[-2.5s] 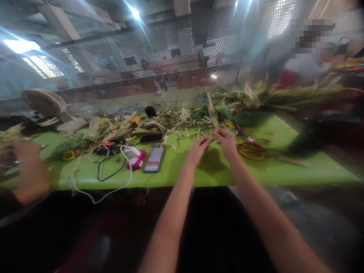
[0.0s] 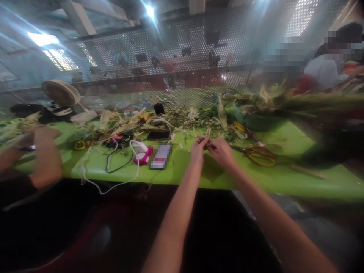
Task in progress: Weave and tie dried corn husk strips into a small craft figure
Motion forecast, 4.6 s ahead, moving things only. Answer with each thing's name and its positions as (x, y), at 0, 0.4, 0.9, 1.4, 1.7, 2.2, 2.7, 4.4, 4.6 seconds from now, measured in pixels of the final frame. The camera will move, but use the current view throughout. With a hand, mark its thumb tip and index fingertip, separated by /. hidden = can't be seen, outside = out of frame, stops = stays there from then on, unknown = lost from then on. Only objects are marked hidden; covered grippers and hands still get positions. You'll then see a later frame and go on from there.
small woven corn husk figure: (208, 140) (210, 138) (212, 138) (219, 141) (219, 141) (221, 145) (213, 138) (210, 141) (209, 140)
left hand: (209, 137)/(206, 139) (211, 138)/(209, 138) (213, 137)/(213, 140) (219, 142)/(220, 147) (219, 143)/(220, 146) (222, 148)/(224, 150) (213, 138)/(215, 139) unknown
right hand: (208, 147)/(209, 151) (214, 140)/(214, 140) (214, 141)/(214, 143) (221, 137)/(221, 139) (222, 137)/(224, 132) (220, 138)/(220, 138) (217, 138)/(218, 137) (213, 141)/(214, 142) (213, 141)/(214, 139)

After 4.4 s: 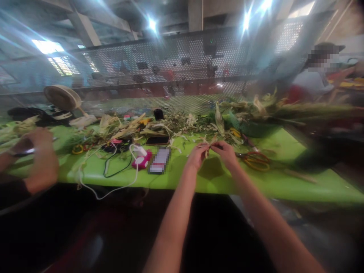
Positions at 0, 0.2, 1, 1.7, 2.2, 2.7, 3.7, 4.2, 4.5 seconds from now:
right hand: (210, 147)/(211, 147) (210, 147)/(211, 145) (213, 146)/(212, 146) (211, 147)/(213, 145) (211, 147)/(209, 146) (215, 144)/(217, 144) (210, 148)/(213, 147) (210, 151)/(210, 150) (209, 154)/(209, 154)

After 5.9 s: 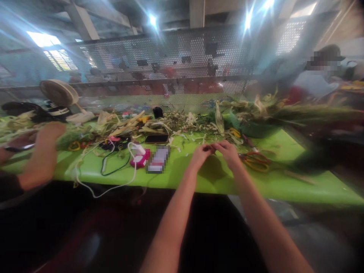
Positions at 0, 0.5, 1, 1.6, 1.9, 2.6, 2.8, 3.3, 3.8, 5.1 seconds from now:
left hand: (216, 150)/(214, 150) (212, 147)/(209, 148) (213, 148)/(211, 150) (214, 151)/(211, 147) (209, 148)/(210, 146) (212, 147)/(210, 146) (213, 148)/(210, 147) (209, 146)/(208, 145) (208, 146)/(209, 146) (213, 149)/(214, 154)
right hand: (214, 144)/(213, 146) (213, 145)/(215, 143) (211, 147)/(212, 146) (214, 147)/(214, 149) (215, 146)/(215, 148) (216, 146)/(213, 147) (216, 146)/(213, 147) (210, 146)/(216, 138) (210, 147)/(214, 143) (215, 144)/(216, 146)

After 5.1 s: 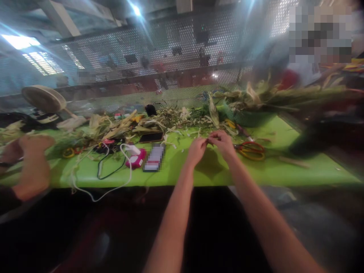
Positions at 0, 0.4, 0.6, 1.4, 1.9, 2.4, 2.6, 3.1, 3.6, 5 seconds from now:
left hand: (208, 142)/(209, 147) (211, 144)/(214, 146) (206, 141)/(209, 143) (204, 139)/(207, 138) (202, 137)/(204, 137) (210, 140)/(210, 141) (211, 141)/(213, 143) (213, 145)/(215, 146) (210, 141)/(213, 142) (203, 136)/(203, 136)

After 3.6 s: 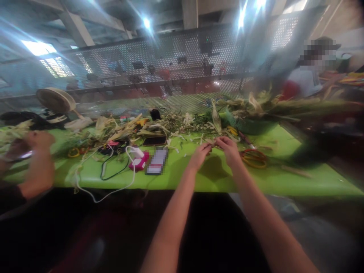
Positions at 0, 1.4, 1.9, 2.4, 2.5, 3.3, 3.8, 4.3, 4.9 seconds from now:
small woven corn husk figure: (213, 143) (207, 142) (205, 143) (203, 144) (203, 144) (214, 144) (215, 146) (207, 142) (205, 145)
left hand: (213, 146)/(215, 147) (206, 141)/(206, 142) (205, 141)/(206, 146) (203, 140)/(202, 144) (202, 139)/(202, 143) (214, 146)/(213, 150) (217, 148)/(219, 151) (209, 142)/(208, 143) (207, 142)/(206, 145)
right hand: (216, 139)/(217, 141) (210, 142)/(212, 144) (208, 146)/(209, 148) (208, 147)/(210, 149) (208, 147)/(210, 149) (215, 140)/(218, 144) (215, 141)/(217, 144) (212, 141)/(214, 145) (210, 146)/(209, 147)

